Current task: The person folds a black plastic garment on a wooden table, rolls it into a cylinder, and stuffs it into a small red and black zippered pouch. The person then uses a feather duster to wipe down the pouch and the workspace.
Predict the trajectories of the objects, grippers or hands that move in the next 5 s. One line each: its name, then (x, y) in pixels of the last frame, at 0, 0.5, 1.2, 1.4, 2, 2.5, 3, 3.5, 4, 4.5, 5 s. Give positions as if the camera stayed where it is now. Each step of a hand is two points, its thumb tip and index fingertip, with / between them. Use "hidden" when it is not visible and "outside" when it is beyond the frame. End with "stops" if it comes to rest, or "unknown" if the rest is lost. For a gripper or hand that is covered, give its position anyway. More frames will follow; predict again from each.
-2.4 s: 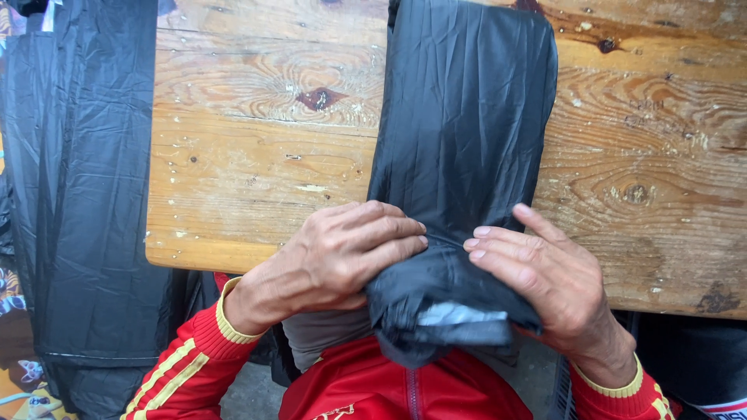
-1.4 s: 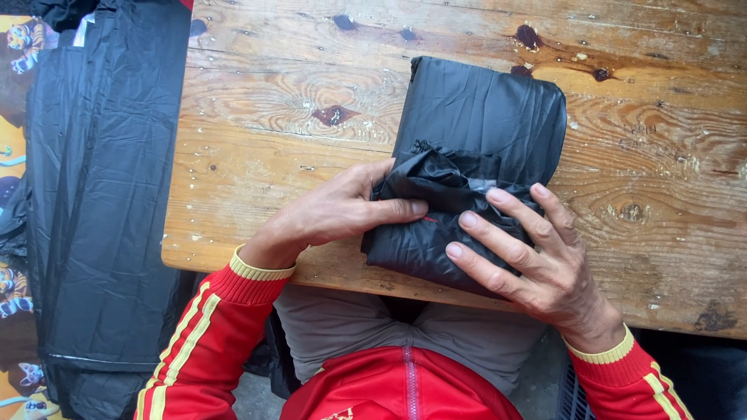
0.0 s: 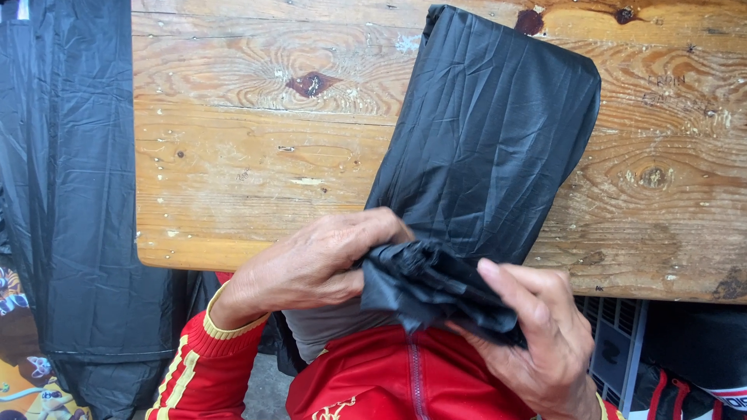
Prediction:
black plastic garment: (479, 181) (485, 163) (491, 159) (499, 155) (512, 135) (494, 137) (483, 113) outside outside outside outside
left hand: (383, 265)/(403, 254) (404, 216)/(393, 196) (385, 218)/(446, 176) (463, 200)/(484, 203) (431, 181)/(484, 70) (472, 111)/(473, 80) (471, 115)/(409, 39) (702, 53)/outside (629, 47)/outside outside outside
right hand: (450, 315)/(488, 268) (442, 310)/(478, 279) (457, 287)/(434, 260) (486, 276)/(463, 236) (548, 153)/(535, 103) (523, 93)/(554, 70) (503, 81)/(541, 69) (678, 50)/outside (661, 23)/outside outside outside

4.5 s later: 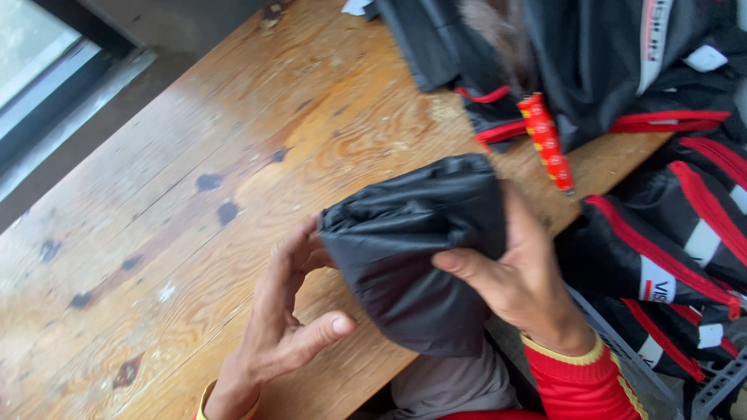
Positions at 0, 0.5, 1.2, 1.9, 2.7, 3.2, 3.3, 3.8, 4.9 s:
black plastic garment: (414, 251) (565, 198) (577, 194) (489, 213) (224, 381) (231, 365) (236, 350) (240, 326) (228, 358)
black pouch with red zipper: (630, 58) (630, 58) (736, 5) (152, 256) (36, 307) (61, 311) (72, 301) (46, 324) (46, 324)
left hand: (347, 321)/(315, 215) (634, 81)/(693, 8) outside (101, 328)/(124, 305) (89, 362)/(70, 350) (84, 388)/(99, 359) (93, 374)/(74, 356) (138, 378)/(112, 354) (197, 407)/(111, 367)
right hand: (440, 251)/(458, 178) (593, 181)/(593, 145) (600, 177)/(598, 143) (513, 188)/(514, 154) (212, 371)/(204, 315) (214, 338)/(197, 284) (223, 321)/(207, 270) (215, 298)/(204, 255) (257, 388)/(172, 310)

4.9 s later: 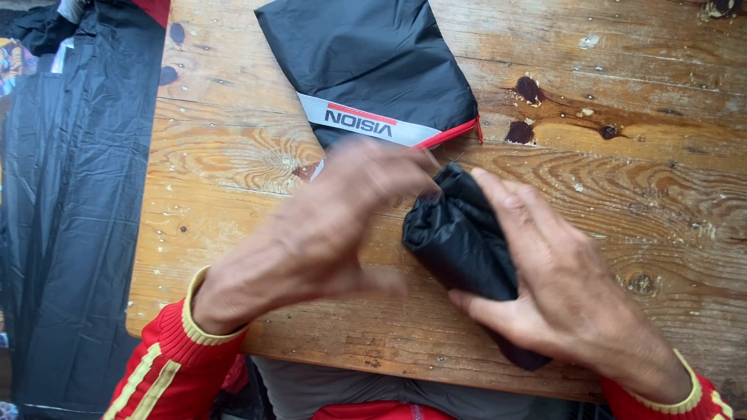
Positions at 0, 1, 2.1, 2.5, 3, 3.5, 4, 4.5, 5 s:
black plastic garment: (473, 257) (495, 237) (505, 245) hidden hidden hidden hidden hidden hidden
black pouch with red zipper: (368, 70) (398, 99) (448, 99) (407, 100) (496, 121) (523, 136) (507, 166) (507, 173) (464, 130)
left hand: (407, 267)/(422, 174) (390, 185)/(383, 208) (428, 201)/(339, 103) (460, 259)/(401, 152) (443, 252)/(423, 166) (447, 254)/(418, 219) (423, 256)/(418, 188) (433, 242)/(416, 161) (424, 215)/(412, 119)
right hand: (457, 300)/(476, 170) (471, 273)/(503, 143) (443, 222)/(556, 180) (510, 184)/(560, 218) (471, 271)/(569, 119) (481, 236)/(542, 126) (484, 220)/(512, 155) (482, 261)/(508, 178) (493, 220)/(525, 153)

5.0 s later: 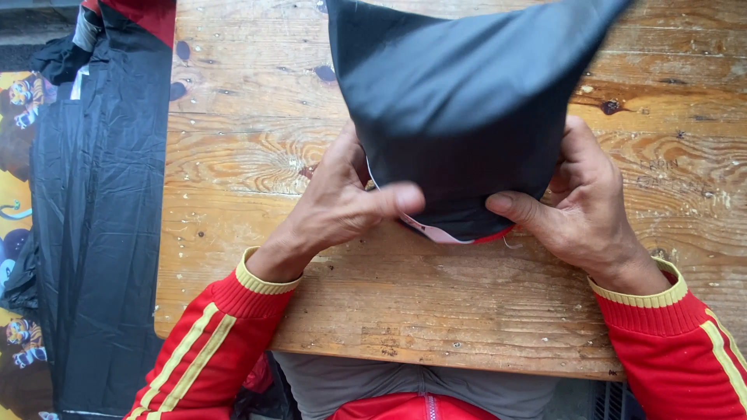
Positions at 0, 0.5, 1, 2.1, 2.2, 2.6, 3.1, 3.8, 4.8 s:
black pouch with red zipper: (461, 117) (529, 218) (509, 140) (456, 105) (449, 111) (454, 130) (472, 174) (467, 156) (414, 182)
left hand: (425, 200)/(408, 109) (443, 229)/(410, 157) (426, 211)/(384, 152) (418, 180)/(436, 150) (406, 175)/(418, 145) (432, 205)/(452, 173) (365, 125)/(386, 104) (479, 117)/(480, 63) (414, 71)/(397, 92)
right hand: (496, 203)/(523, 135) (501, 211)/(518, 187) (473, 227)/(489, 144) (508, 160)/(529, 98) (498, 182)/(525, 95) (519, 144)/(548, 130) (500, 227)/(513, 121) (532, 98)/(535, 117) (528, 121)/(506, 99)

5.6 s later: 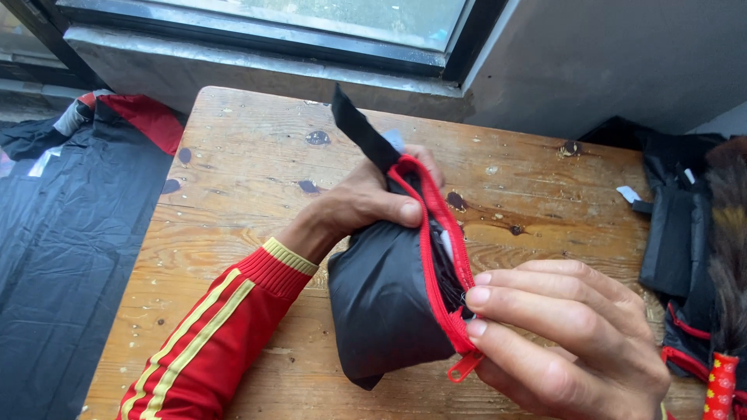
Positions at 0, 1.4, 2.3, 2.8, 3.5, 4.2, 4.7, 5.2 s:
black pouch with red zipper: (397, 286) (481, 220) (471, 256) (410, 256) (405, 239) (423, 215) (427, 238) (417, 292)
left hand: (420, 213)/(433, 191) (528, 256)/(511, 240) (476, 228)/(470, 208) (384, 169)/(376, 156) (400, 255)/(343, 174) (397, 286)/(382, 217) (403, 268)/(398, 242) (398, 247)/(390, 231)
right hand: (474, 351)/(469, 325) (538, 222)/(542, 253) (543, 168)/(545, 193) (449, 235)/(465, 192) (424, 238)/(472, 176) (406, 272)/(428, 226) (447, 256)/(441, 229) (431, 277)/(422, 239)

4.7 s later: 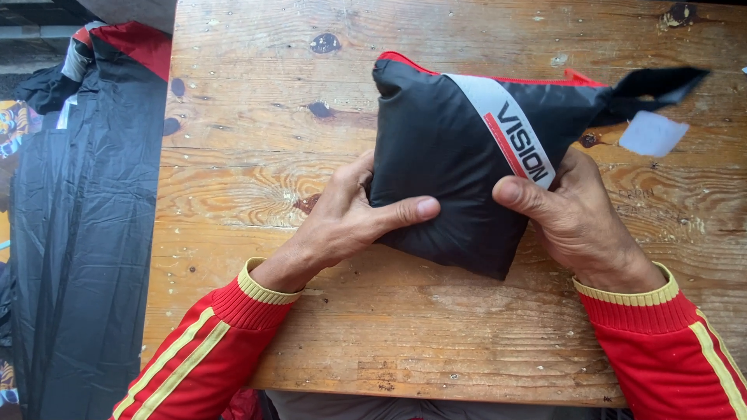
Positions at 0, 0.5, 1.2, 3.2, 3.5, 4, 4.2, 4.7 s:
black pouch with red zipper: (467, 163) (456, 230) (468, 223) (455, 199) stops
feather duster with red handle: hidden hidden hidden hidden (506, 188) (515, 121) (552, 111) (506, 275)
left hand: (435, 205)/(430, 170) (429, 179)/(419, 158) (473, 290)/(500, 213) (458, 277)/(492, 262) (458, 280)/(479, 266) (457, 278)/(481, 266) (456, 280)/(484, 267) (349, 149)/(362, 136)
right hand: (495, 185)/(485, 150) (473, 213)/(461, 164) (477, 179)/(487, 187) unknown

